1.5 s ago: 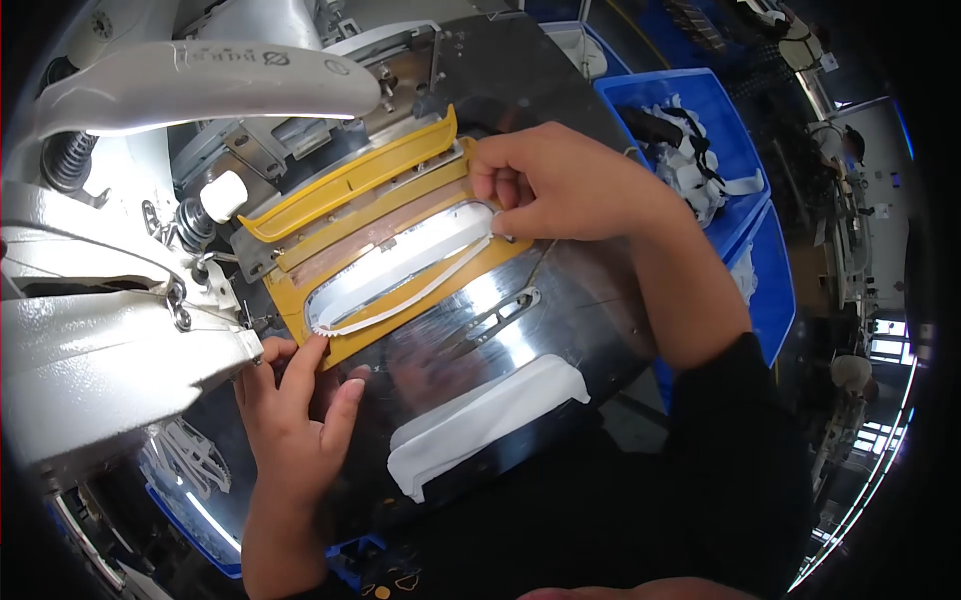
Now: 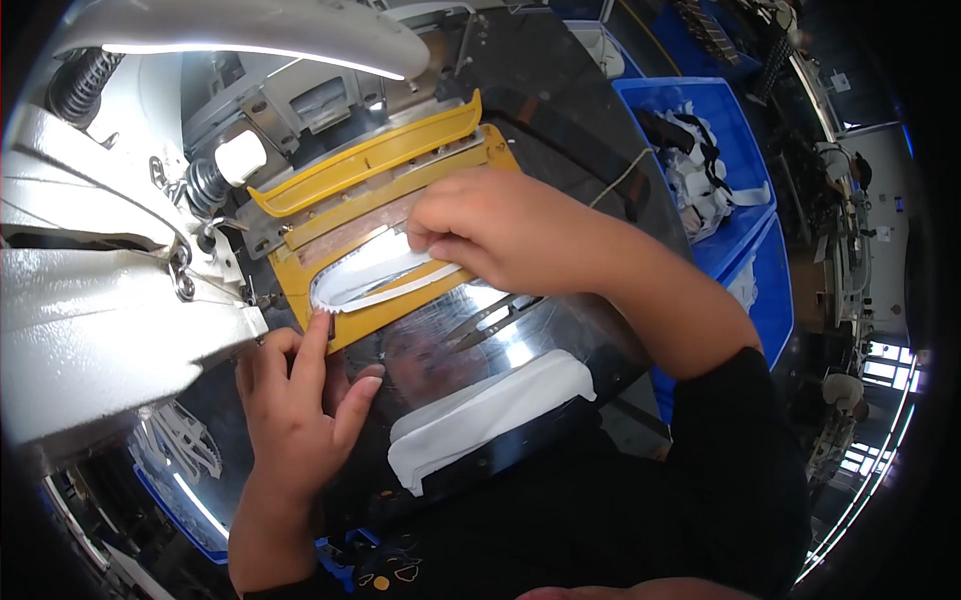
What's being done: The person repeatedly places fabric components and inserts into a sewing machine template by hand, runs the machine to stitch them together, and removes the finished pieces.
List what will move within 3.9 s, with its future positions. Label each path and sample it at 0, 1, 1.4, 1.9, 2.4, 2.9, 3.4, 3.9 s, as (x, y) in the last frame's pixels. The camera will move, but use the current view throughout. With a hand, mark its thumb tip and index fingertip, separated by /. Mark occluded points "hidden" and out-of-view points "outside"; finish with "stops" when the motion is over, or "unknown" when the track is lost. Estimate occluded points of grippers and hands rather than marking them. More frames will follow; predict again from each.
narrow white notched strip: (399, 291) (421, 284) (415, 288) (406, 296) (403, 279) (413, 241) (410, 233) (401, 246)
left hand: (361, 381)/(319, 318) (401, 379)/(328, 300) (399, 380)/(331, 302) (398, 379)/(328, 303) (406, 396)/(376, 343) (429, 332)/(390, 252) (426, 321)/(379, 245) (426, 320)/(379, 245)
right hand: (433, 252)/(433, 242) (444, 246)/(478, 197) (429, 251)/(462, 202) (419, 259)/(450, 219) (454, 270)/(456, 250) (423, 223)/(434, 206) (423, 215)/(418, 183) (448, 238)/(438, 229)

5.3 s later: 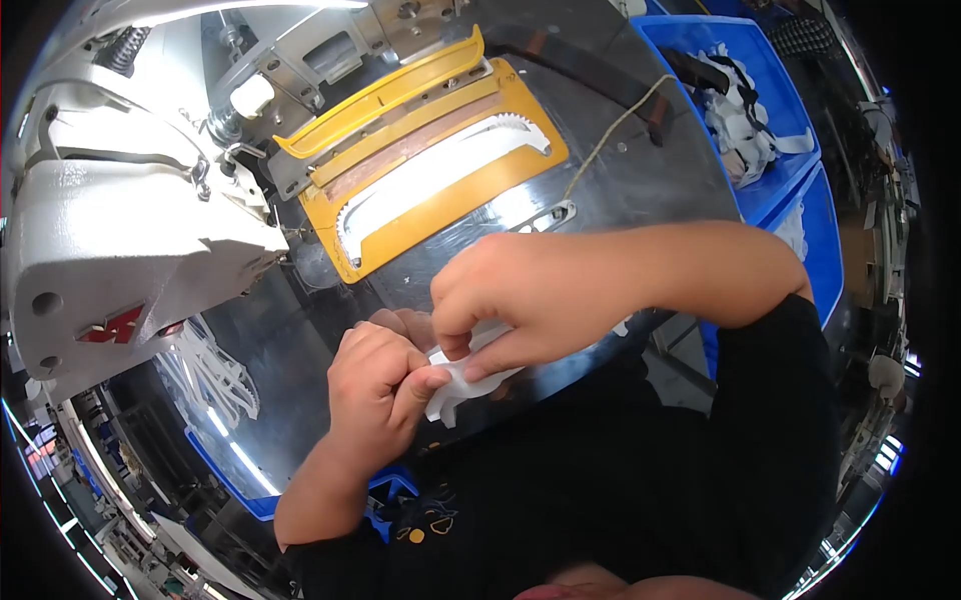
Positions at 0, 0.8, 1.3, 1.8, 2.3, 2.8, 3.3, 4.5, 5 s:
white fabric piece: (483, 369) (419, 199) (401, 206) (398, 206) (399, 189) (437, 177) stops
left hand: (453, 371)/(427, 374) (395, 327)/(365, 305) (371, 299)/(340, 271) (383, 309)/(347, 256) (384, 307)/(349, 241) (384, 309)/(349, 249) (390, 318)/(347, 256) (420, 335)/(376, 248) (420, 326)/(355, 233)
right hand: (476, 375)/(467, 353) (349, 217)/(372, 203) (353, 221)/(365, 196) (372, 227)/(370, 194) (392, 210)/(393, 163) (499, 136)/(504, 113) (499, 138)/(515, 115) (561, 176)/(524, 141) (560, 173)/(536, 145)

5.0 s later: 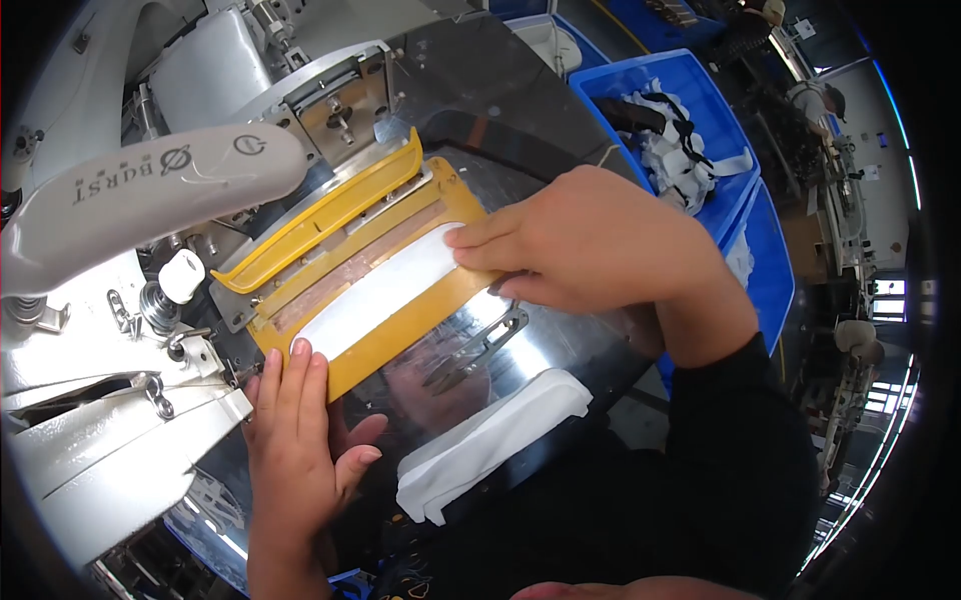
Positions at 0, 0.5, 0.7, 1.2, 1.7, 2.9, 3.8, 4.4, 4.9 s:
black fabric piece with brown stripes: (517, 145) (514, 130) (527, 124) (522, 136) (365, 322) (340, 327) (382, 290) stops
left hand: (390, 450)/(310, 361) (356, 442)/(304, 392) (357, 440)/(307, 393) (351, 440)/(309, 397) (324, 425)/(299, 400) (333, 420)/(311, 384) (336, 420)/(309, 388) stops
right hand: (509, 286)/(482, 256) (487, 142)/(491, 105) (489, 139)/(495, 107) (499, 88)/(504, 77) (329, 337)/(335, 321) (327, 335)/(339, 309) (422, 254)/(469, 232) (428, 251)/(453, 227) (509, 256)/(490, 241)

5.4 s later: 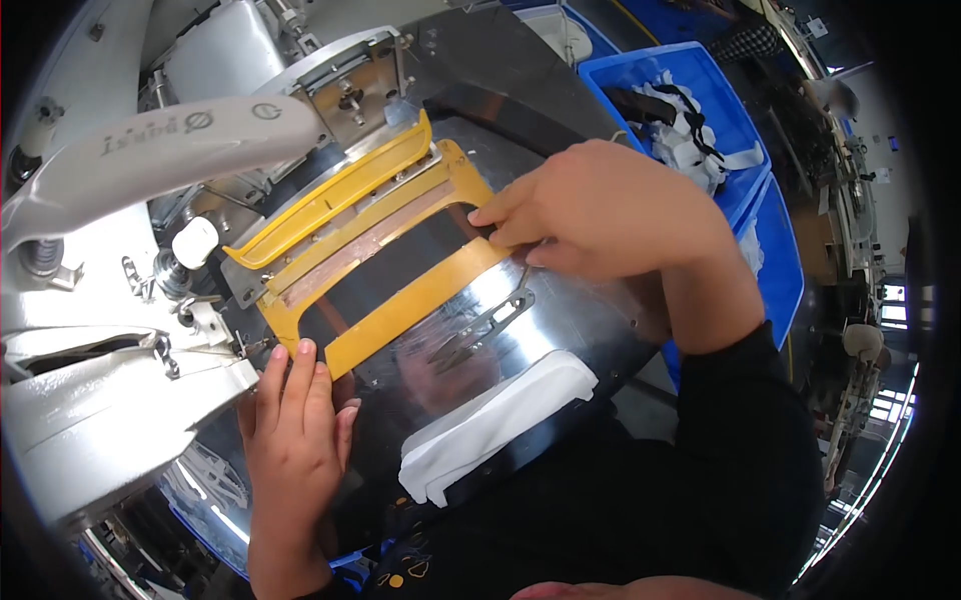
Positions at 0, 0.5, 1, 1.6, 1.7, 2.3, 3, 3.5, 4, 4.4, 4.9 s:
yellow hinged sewing template: (372, 247) (372, 247) (364, 281) (311, 318) (309, 319) (307, 319) (356, 279) (340, 234) (337, 228) (333, 234) (333, 244)
black fabric piece with brown stripes: (390, 268) (391, 287) (365, 306) hidden hidden hidden hidden hidden hidden hidden hidden
left hand: (341, 410)/(318, 369) (344, 425)/(320, 397) (350, 427)/(324, 392) (363, 432)/(317, 380) (367, 433)/(318, 379) (385, 442)/(319, 375) (400, 445)/(354, 371) (385, 437)/(341, 365) (352, 419)/(306, 362) (328, 409)/(271, 357) (317, 409)/(274, 362)
right hand: (525, 240)/(504, 229) (461, 98)/(471, 143) (459, 281)/(454, 264) (446, 336)/(413, 326) (446, 336)/(413, 326) (442, 341)/(408, 328) (438, 332)/(415, 304) (422, 285)/(401, 253) (421, 278)/(395, 245) (420, 275)/(394, 248) (418, 286)/(397, 264)

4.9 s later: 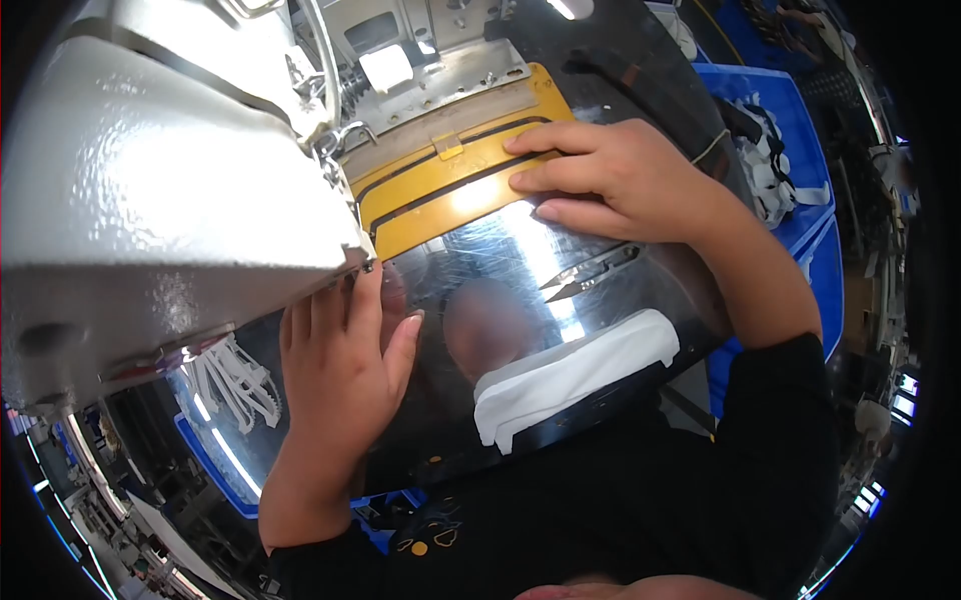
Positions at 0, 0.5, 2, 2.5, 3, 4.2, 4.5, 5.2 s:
yellow hinged sewing template: (452, 160) (414, 187) (352, 203) (351, 202) (349, 205) (366, 248) (376, 243) (395, 238)
left hand: (403, 322)/(372, 260) (401, 322)/(374, 259) (400, 320)/(355, 245) (406, 322)/(359, 243) (403, 324)/(359, 249) (474, 383)/(427, 285) (488, 391)/(457, 284) (484, 382)/(439, 283)
right hand: (549, 211)/(530, 187) (552, 220)/(526, 198) (557, 230)/(525, 203) (555, 230)/(523, 200) (556, 230)/(525, 203) (555, 230)/(531, 203) (559, 213)/(542, 187) (565, 185)/(537, 164)

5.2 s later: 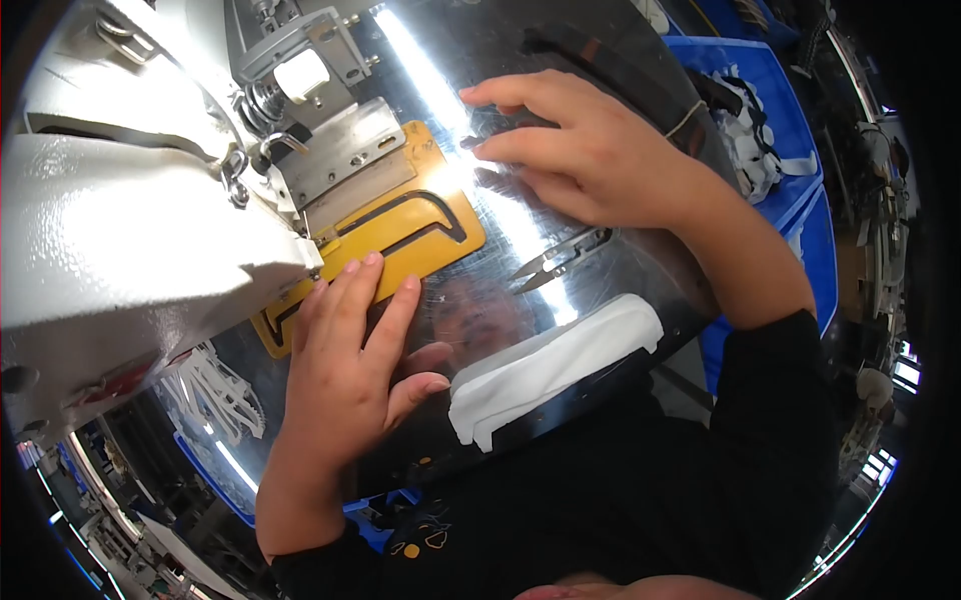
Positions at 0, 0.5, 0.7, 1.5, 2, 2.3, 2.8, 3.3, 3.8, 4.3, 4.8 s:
yellow hinged sewing template: (357, 240) (464, 188) (466, 176) (451, 164) stops
black fabric piece with brown stripes: hidden hidden (462, 192) (462, 192) (471, 187) (470, 183) (326, 359) hidden hidden hidden hidden
narrow white notched strip: hidden hidden hidden hidden hidden hidden hidden hidden (152, 379) (347, 479) (469, 189)
left hand: (453, 382)/(400, 284) (447, 376)/(394, 286) (435, 363)/(374, 286) (415, 345)/(358, 286) (413, 343)/(360, 284) (418, 344)/(356, 275) (238, 446)/(243, 433) (190, 480)/(190, 476) (160, 398)/(164, 397) (295, 547)/(301, 536) (380, 301)/(384, 263)
right hand: (525, 171)/(491, 152) (535, 168)/(522, 138) (556, 151)/(541, 137) (556, 225)/(555, 212) (554, 145)/(550, 104) (573, 158)/(572, 126) (556, 182)/(553, 169) (530, 188)/(533, 176) (523, 196)/(525, 185) (536, 362)/(474, 290) (565, 153)/(553, 140)

